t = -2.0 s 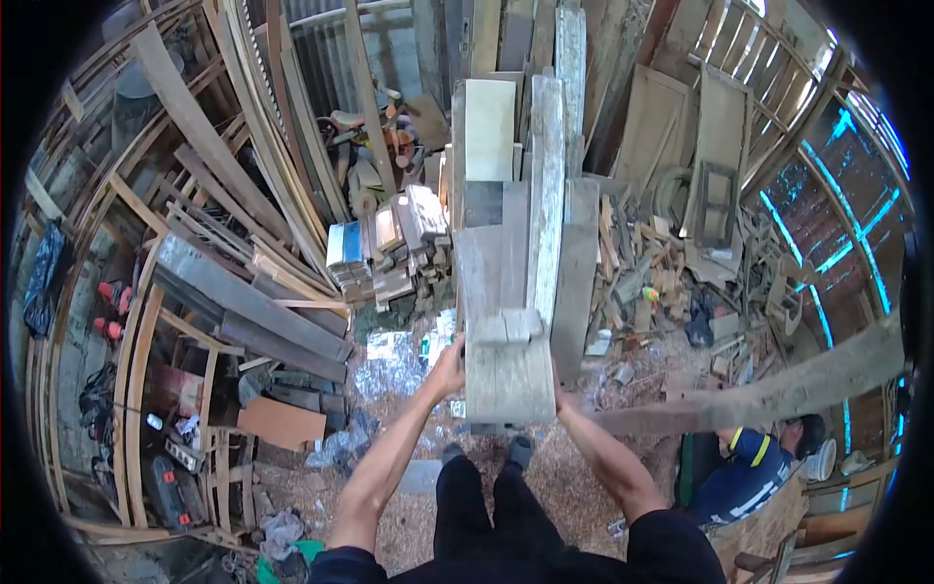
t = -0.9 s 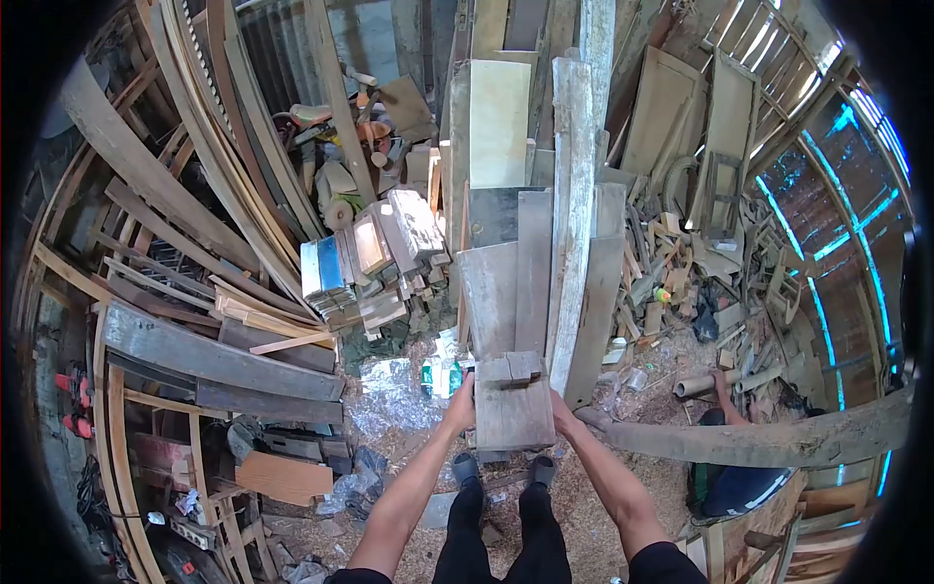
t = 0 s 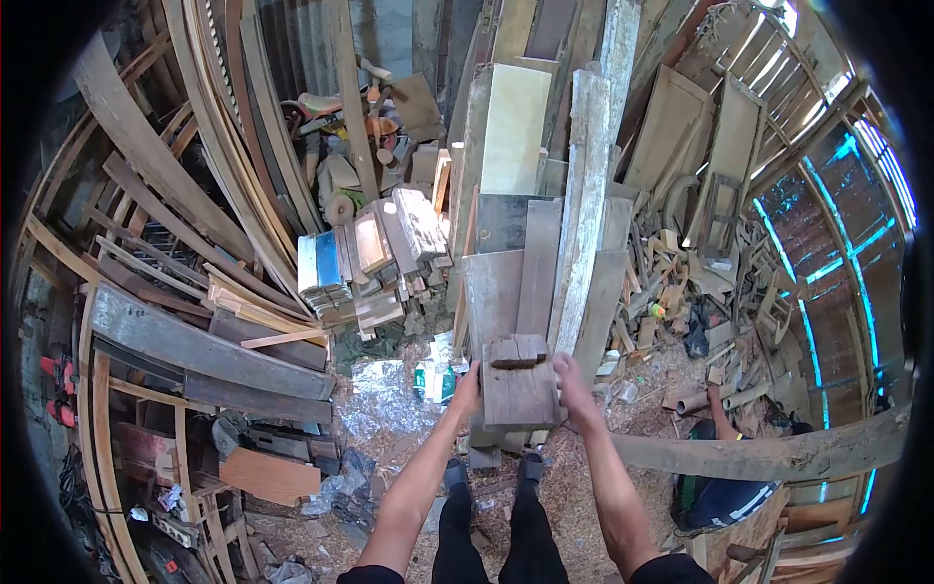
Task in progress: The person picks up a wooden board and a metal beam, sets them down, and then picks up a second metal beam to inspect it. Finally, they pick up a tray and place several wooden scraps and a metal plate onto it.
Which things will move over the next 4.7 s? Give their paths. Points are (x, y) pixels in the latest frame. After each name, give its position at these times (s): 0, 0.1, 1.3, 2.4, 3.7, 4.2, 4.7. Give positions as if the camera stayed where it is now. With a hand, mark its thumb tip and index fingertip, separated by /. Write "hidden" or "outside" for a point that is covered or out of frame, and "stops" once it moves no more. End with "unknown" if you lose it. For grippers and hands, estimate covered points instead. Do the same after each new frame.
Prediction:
long weathered plank with end block: (518, 394) (515, 379) (487, 338) (476, 335) (476, 335) hidden hidden
left hand: (492, 381)/(487, 364) (491, 367)/(486, 354) (490, 268)/(492, 274) (494, 442)/(492, 448) outside outside outside
right hand: (557, 362)/(566, 355) (535, 363)/(557, 349) (515, 264)/(515, 273) (546, 462)/(550, 453) outside outside outside

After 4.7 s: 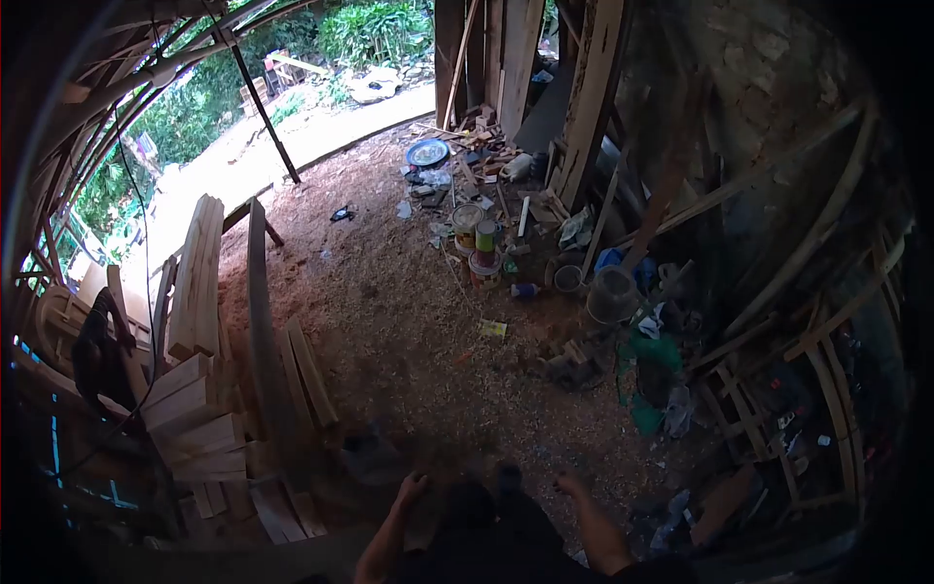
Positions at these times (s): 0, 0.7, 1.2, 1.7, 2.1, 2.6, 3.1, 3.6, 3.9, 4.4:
left hand: (427, 478)/(427, 476) (390, 418)/(392, 422) (380, 337)/(384, 341) (356, 293)/(359, 298) (349, 263)/(352, 268) (344, 197)/(347, 200) (334, 179)/(335, 184) (323, 177)/(324, 182) (330, 152)/(331, 156) (347, 132)/(347, 136)
right hand: (555, 478)/(553, 478) (533, 401)/(537, 401) (501, 356)/(510, 355) (451, 278)/(454, 281) (446, 244)/(450, 249) (420, 217)/(423, 220) (400, 162)/(402, 166) (395, 153)/(398, 156) (385, 144)/(387, 147) (392, 144)/(393, 147)

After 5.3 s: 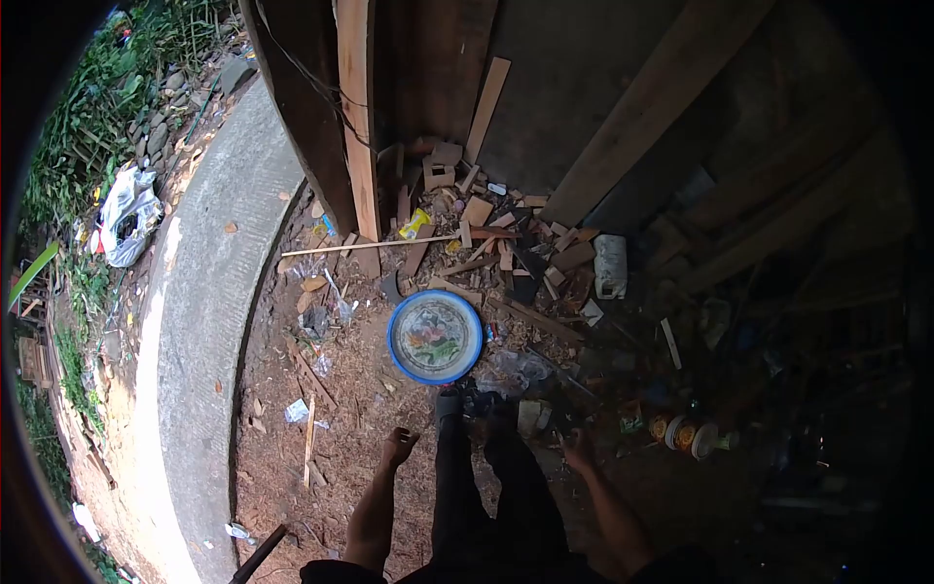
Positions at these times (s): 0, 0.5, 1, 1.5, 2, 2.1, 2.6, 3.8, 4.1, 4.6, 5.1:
round blue-rimmed tray: (435, 337) (435, 337) (435, 337) (435, 337) (435, 337) (435, 337) (431, 339) (374, 354) stops
pair of long wooden slats: (540, 318) (540, 318) (530, 317) (520, 305) (436, 322) (427, 327) (398, 345) stops
square plywood sheet: (455, 289) (455, 289) (455, 289) (455, 289) (455, 289) (455, 289) (455, 289) (455, 289) (455, 289) (451, 310) (443, 302)
left hand: (420, 435)/(407, 432) (449, 352)/(442, 343) (499, 314)/(501, 308) (495, 295)/(498, 293) (402, 319)/(402, 312) (392, 328)/(387, 317) (389, 341)/(384, 341) (350, 328)/(343, 329) (425, 302)/(417, 299) (438, 295)/(435, 295) (417, 294)/(418, 296)
right hand: (562, 442)/(575, 428) (508, 359)/(514, 348) (539, 323)/(543, 314) (538, 321)/(539, 313) (450, 333)/(449, 324) (442, 338)/(442, 328) (470, 323)/(474, 312) (460, 294)/(458, 289) (493, 314)/(493, 314) (477, 308)/(478, 309) (468, 285)/(468, 283)

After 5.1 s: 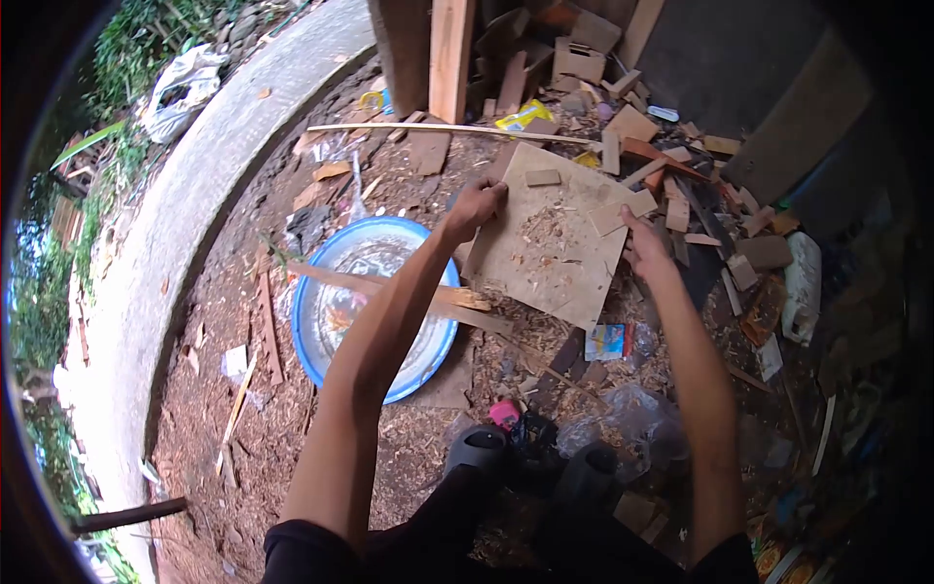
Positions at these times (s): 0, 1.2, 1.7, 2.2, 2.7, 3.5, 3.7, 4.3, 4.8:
square plywood sheet: (552, 237) (360, 328) stops
bunch of gray wood scraps: hidden (632, 239) (632, 239) (641, 246) (637, 285) (414, 247) (391, 266) (378, 261) (378, 261)
thick orange-tan wood block: (677, 213) (677, 213) (677, 213) (677, 213) (677, 213) (677, 213) (677, 213) (677, 213) (648, 253)
left hand: (502, 187)/(502, 195) (382, 252)/(370, 238) (658, 229)/(645, 220) (669, 239)/(646, 236) (656, 286)/(636, 271) (398, 245)/(400, 261) (371, 258)/(361, 263) (595, 224)/(587, 213) (649, 276)/(646, 242)
right hand: (620, 210)/(617, 213) (505, 213)/(512, 197) (695, 260)/(697, 269) (672, 256)/(681, 257) (660, 306)/(665, 302) (439, 280)/(443, 272) (414, 284)/(422, 269) (678, 262)/(677, 258) (712, 256)/(722, 254)

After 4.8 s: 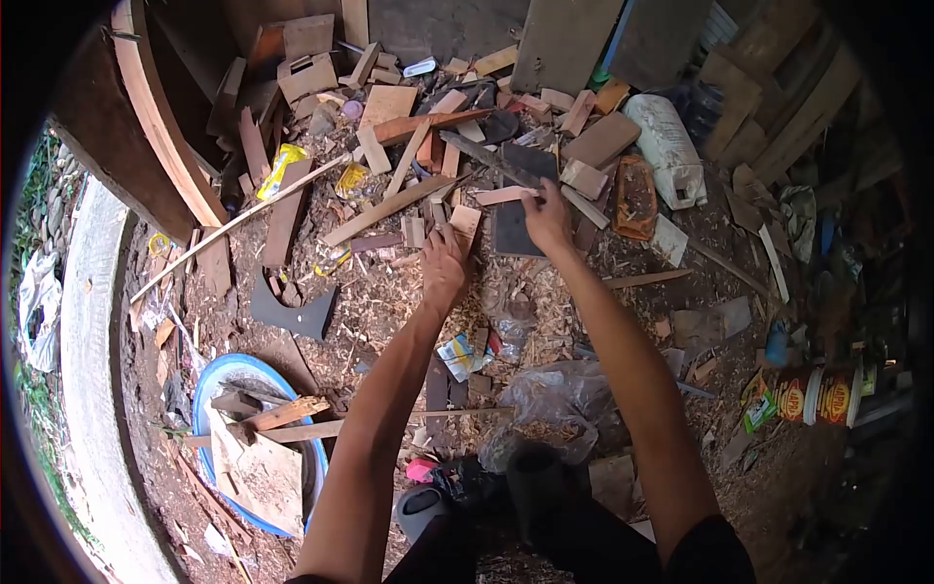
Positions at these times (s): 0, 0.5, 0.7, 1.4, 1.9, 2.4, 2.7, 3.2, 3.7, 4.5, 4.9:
thick orange-tan wood block: (461, 232) (416, 248) (355, 259) (246, 401) (241, 408) stops
short pale pink wood strip: (506, 194) (467, 220) (416, 234) (256, 380) (258, 386) stops
long tan wood stick: (387, 210) (387, 210) (387, 210) (387, 210) (387, 210) (387, 210) (405, 201) (289, 226) (186, 406) (227, 453) (227, 453)
short dark red wood strip: (375, 242) (375, 242) (375, 242) (375, 242) (375, 242) (375, 242) (387, 250) (382, 239) (213, 361) (243, 404) hidden
left hand: (472, 259)/(448, 226) (400, 248)/(405, 244) (331, 262)/(356, 260) (233, 404)/(231, 409) (238, 367)/(220, 364) (340, 236)/(345, 219) (358, 237)/(359, 223) (285, 294)/(281, 292) (206, 427)/(202, 417) (198, 433)/(194, 429) (277, 284)/(265, 284)
right hand: (530, 194)/(543, 183) (479, 244)/(477, 236) (423, 255)/(421, 249) (259, 399)/(254, 383) (302, 333)/(297, 323) (406, 240)/(420, 207) (395, 255)/(396, 235) (384, 253)/(394, 254) (225, 383)/(232, 386) (232, 383)/(229, 369) (420, 239)/(417, 231)

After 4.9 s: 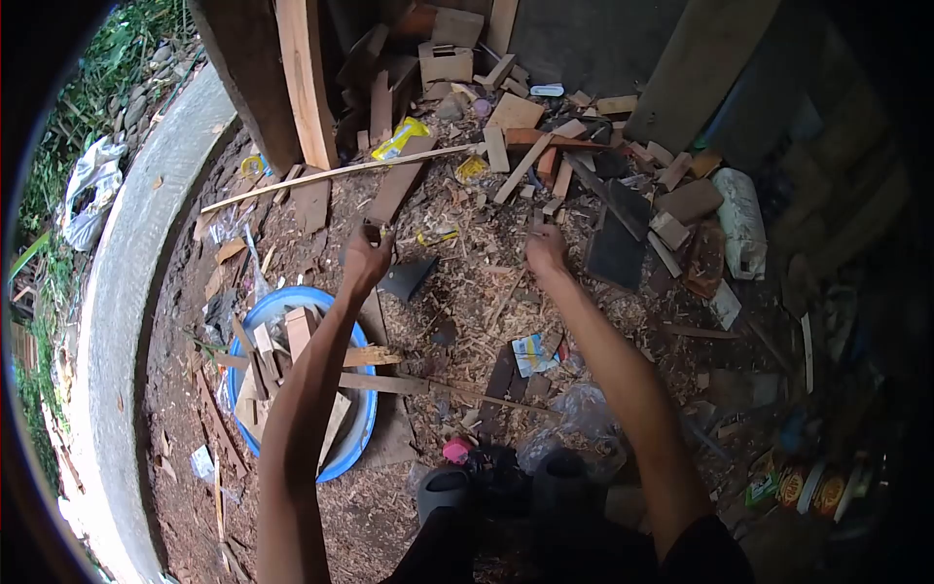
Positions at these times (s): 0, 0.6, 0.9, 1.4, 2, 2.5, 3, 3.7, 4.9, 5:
slim light wood stick: (522, 168) (530, 158) (538, 159) (507, 156) (480, 188) (346, 221) (217, 376) hidden hidden hidden
reddish block and small wood strip: (555, 171) (555, 171) (554, 175) (531, 183) (510, 218) (402, 237) (259, 368) (266, 387) stops
left hand: (391, 234)/(375, 231) (518, 182)/(507, 164) (532, 182)/(516, 168) (520, 183)/(506, 172) (506, 210)/(508, 208) (374, 242)/(392, 243) (233, 375)/(254, 377) (263, 356)/(259, 368) (595, 257)/(580, 250) (586, 254)/(573, 252)
right hand: (529, 238)/(527, 231) (555, 185)/(580, 184) (546, 169)/(565, 174) (532, 201)/(548, 172) (517, 228)/(519, 218) (405, 253)/(412, 227) (259, 380)/(261, 360) (320, 292)/(314, 282) (619, 278)/(631, 273) (609, 275)/(627, 270)

